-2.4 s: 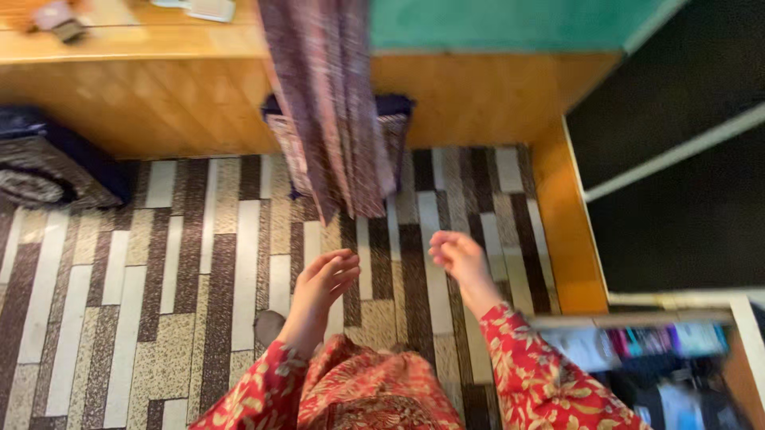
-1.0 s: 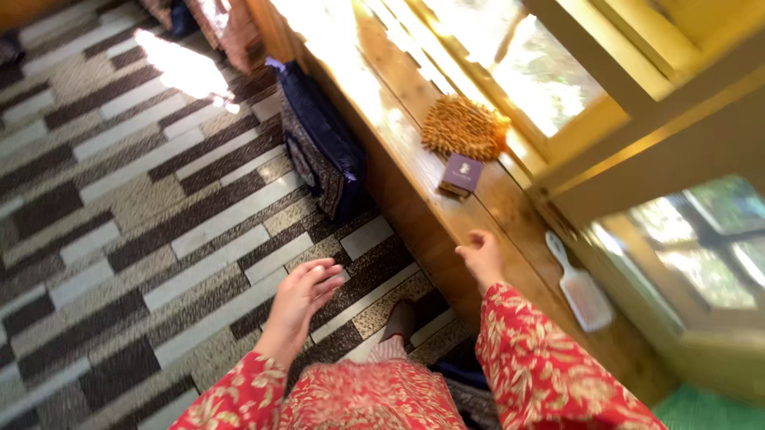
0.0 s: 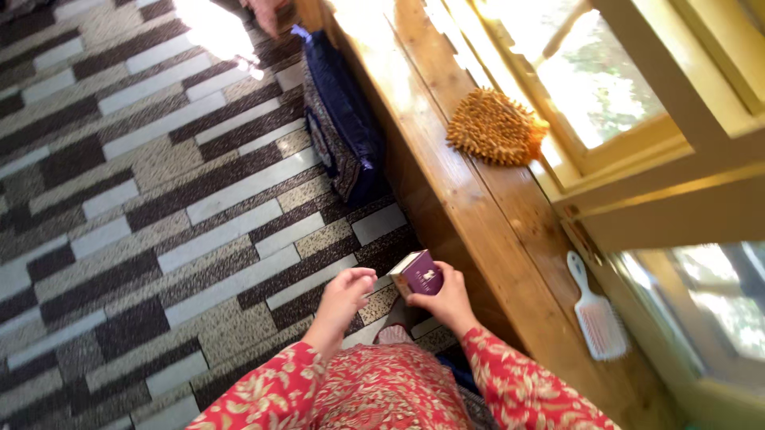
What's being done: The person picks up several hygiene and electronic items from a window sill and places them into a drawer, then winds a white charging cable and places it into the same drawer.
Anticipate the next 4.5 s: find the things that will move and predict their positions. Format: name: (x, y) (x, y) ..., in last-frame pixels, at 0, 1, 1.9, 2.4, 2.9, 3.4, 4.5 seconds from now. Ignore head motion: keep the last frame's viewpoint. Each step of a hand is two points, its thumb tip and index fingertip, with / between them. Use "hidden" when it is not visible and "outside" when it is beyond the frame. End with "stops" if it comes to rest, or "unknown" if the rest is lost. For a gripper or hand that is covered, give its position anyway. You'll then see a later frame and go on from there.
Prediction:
small purple box: (417, 274) outside outside outside outside stops
left hand: (368, 279)/(372, 274) outside outside outside outside outside outside
right hand: (410, 300)/(437, 261) outside outside outside outside outside outside

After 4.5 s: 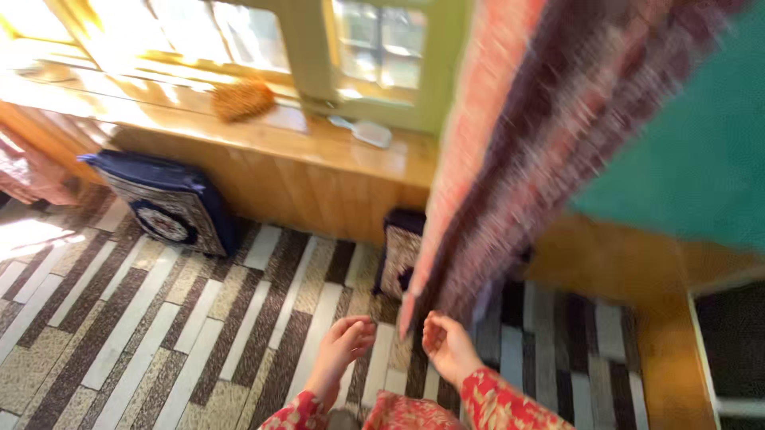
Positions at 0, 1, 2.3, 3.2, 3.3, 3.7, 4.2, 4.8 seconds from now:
white paddle hairbrush: (363, 130) (370, 131) (421, 316) outside outside outside outside outside
left hand: (359, 324)/(368, 319) (323, 261)/(329, 262) (417, 336)/(418, 329) outside outside outside outside outside
right hand: (435, 317)/(431, 315) (395, 171)/(403, 143) (416, 348)/(424, 334) outside outside outside outside outside

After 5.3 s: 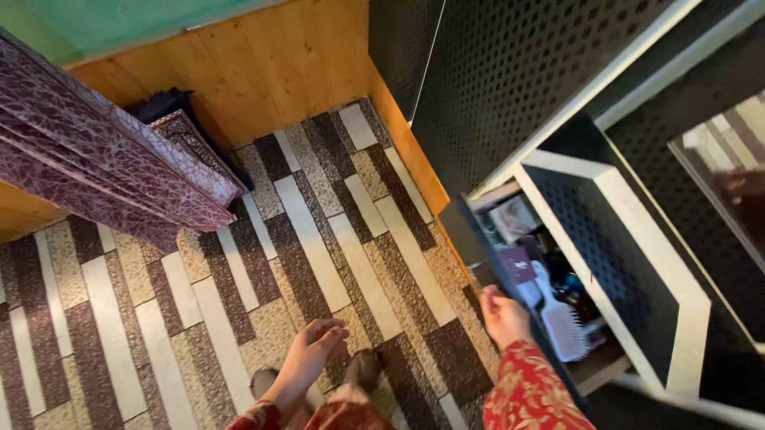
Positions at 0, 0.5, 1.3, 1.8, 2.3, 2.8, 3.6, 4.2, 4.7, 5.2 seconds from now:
left hand: (333, 330)/(340, 327) (283, 345)/(293, 341) outside outside outside outside outside outside outside outside
right hand: (495, 290)/(487, 284) (537, 276)/(536, 271) (140, 340)/(137, 339) outside outside outside outside outside outside outside

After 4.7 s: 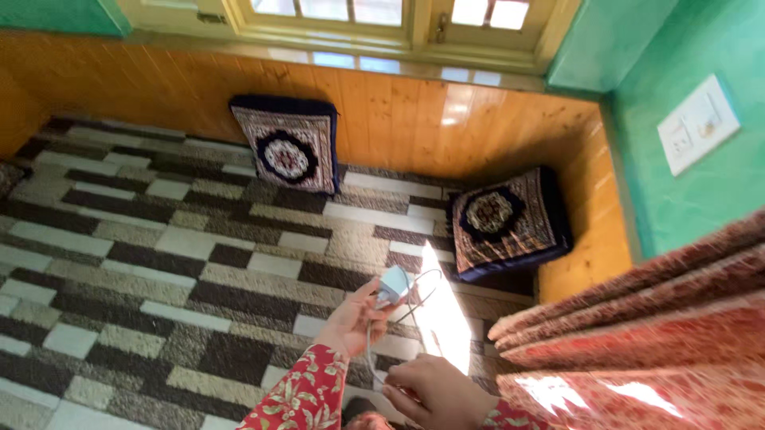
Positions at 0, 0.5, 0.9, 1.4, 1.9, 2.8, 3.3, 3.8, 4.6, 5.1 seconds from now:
white charger with cable: (393, 285) (349, 242) (237, 120) (191, 11) (397, 40) (449, 16) (456, 21) (437, 38) (406, 23) (416, 3)
left hand: (372, 280)/(387, 293) (340, 250)/(346, 261) (229, 146)/(239, 145) (197, 32)/(200, 31) (400, 79)/(410, 79) (431, 77)/(433, 90) (422, 82)/(427, 74) (424, 72)/(424, 69) (396, 59)/(402, 61) (401, 79)/(408, 82)
right hand: (388, 395)/(402, 394) (443, 318)/(453, 321) (486, 263)/(490, 259) (507, 230)/(508, 219) (407, 75)/(407, 70) (442, 54)/(451, 39) (451, 75)/(460, 47) (436, 105)/(428, 74) (414, 83)/(408, 63) (421, 40)/(427, 28)

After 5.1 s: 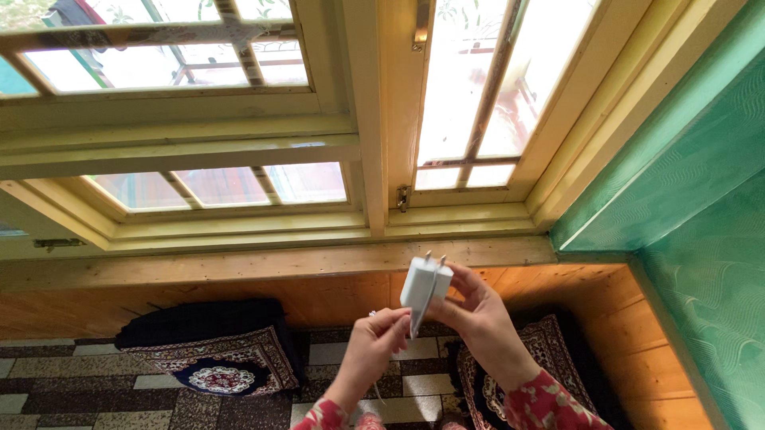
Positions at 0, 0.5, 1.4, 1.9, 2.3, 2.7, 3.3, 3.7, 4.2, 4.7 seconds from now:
white charger with cable: (426, 284) (440, 279) (415, 338) (428, 314) (448, 284) (427, 324) (428, 328) (464, 270) (443, 308) (465, 274)
left hand: (409, 322)/(418, 319) (403, 328)/(397, 332) (390, 299)/(396, 291) (410, 333)/(417, 332) (420, 353)/(414, 351) (402, 323)/(397, 321) (406, 312)/(415, 314) (430, 346)/(430, 340) (400, 315)/(405, 311) (418, 340)/(423, 335)
right hand: (436, 306)/(434, 269) (440, 299)/(447, 266) (428, 355)/(415, 312) (442, 327)/(433, 287) (456, 302)/(460, 267) (434, 338)/(425, 301) (444, 342)/(429, 302) (470, 288)/(475, 256) (453, 326)/(447, 288) (479, 285)/(472, 269)

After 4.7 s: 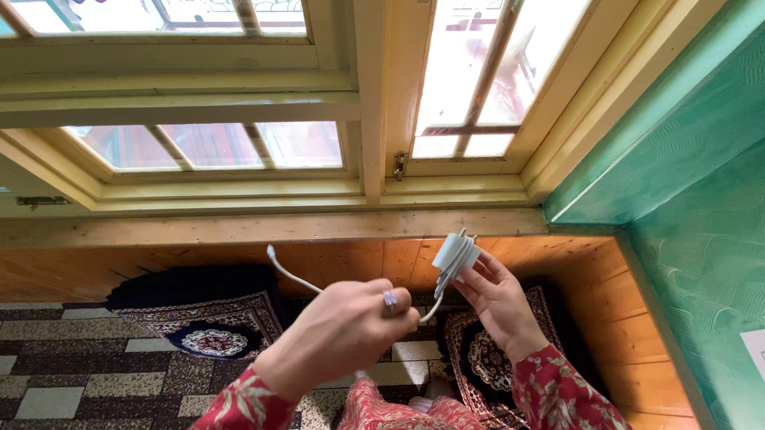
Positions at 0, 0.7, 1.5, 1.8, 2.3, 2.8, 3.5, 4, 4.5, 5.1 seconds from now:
white charger with cable: (455, 256) (428, 290) (442, 263) (416, 299) (421, 321) (427, 301) (422, 300) (419, 297) (416, 295) (398, 303)
left hand: (400, 325)/(405, 320) (407, 295)/(405, 297) (414, 342)/(411, 336) (382, 313)/(390, 306) (397, 305)/(403, 301) (403, 295)/(406, 287) (404, 295)/(406, 290) (407, 299)/(405, 295) (405, 309)/(396, 296) (384, 303)/(376, 298)
right hand: (469, 266)/(464, 249) (438, 305)/(436, 270) (447, 278)/(455, 248) (425, 318)/(424, 281) (434, 334)/(423, 292) (443, 308)/(434, 273) (460, 277)/(419, 281) (414, 320)/(418, 275) (410, 312)/(417, 270) (393, 333)/(405, 270)

